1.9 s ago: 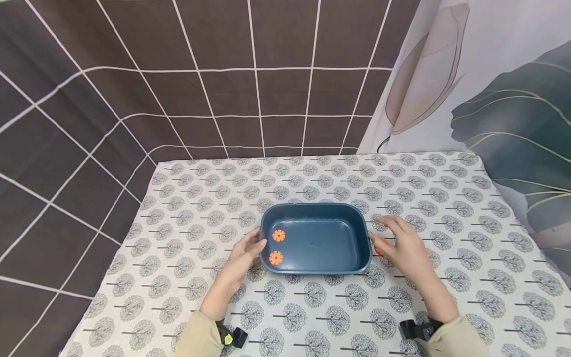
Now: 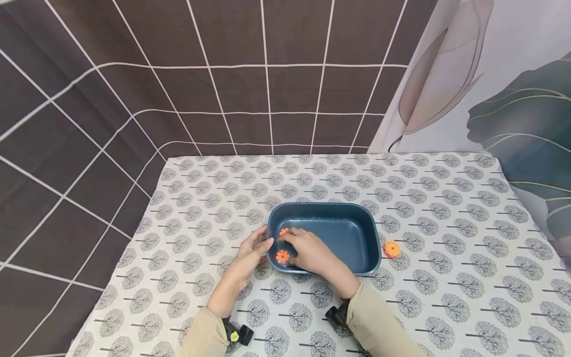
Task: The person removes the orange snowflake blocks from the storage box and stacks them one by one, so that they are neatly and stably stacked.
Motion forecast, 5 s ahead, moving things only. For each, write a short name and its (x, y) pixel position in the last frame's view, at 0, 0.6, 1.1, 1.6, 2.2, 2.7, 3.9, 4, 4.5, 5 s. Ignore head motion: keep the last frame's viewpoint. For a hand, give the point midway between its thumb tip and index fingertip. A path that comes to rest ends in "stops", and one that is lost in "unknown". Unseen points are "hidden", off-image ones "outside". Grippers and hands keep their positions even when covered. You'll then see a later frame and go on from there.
orange snowflake block: (283, 257) (283, 256) (284, 254) (283, 252) (304, 239) (334, 235) (389, 234) (393, 235) (394, 245) (393, 247)
right hand: (285, 253) (284, 258) (285, 258) (282, 256) (303, 242) (333, 238) (393, 236) (395, 238) (398, 247) (396, 249)

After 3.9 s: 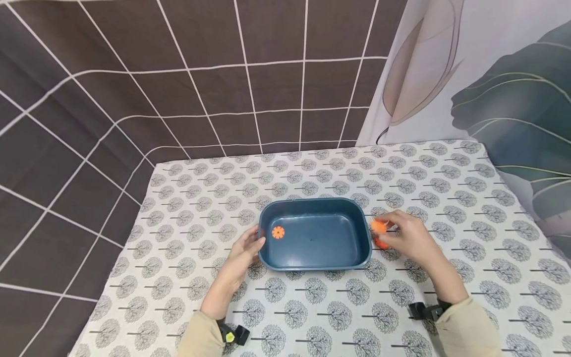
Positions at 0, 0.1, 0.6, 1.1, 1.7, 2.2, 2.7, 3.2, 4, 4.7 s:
orange snowflake block: (378, 226) (382, 227) (384, 237) stops
right hand: (382, 228) (384, 230) (388, 239) (386, 241) (386, 239) (384, 226) (366, 214) (330, 214) (287, 225) (275, 230)

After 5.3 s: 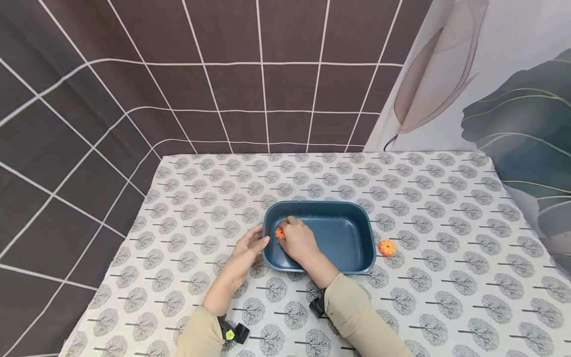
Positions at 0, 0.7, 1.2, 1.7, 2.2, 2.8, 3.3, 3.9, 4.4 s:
orange snowflake block: (280, 233) (281, 234) (280, 235) (281, 237) (287, 231) (306, 233) (328, 232) (357, 231) (373, 232)
right hand: (282, 235) (282, 237) (282, 237) (282, 241) (287, 236) (308, 235) (330, 234) (360, 235) (377, 235)

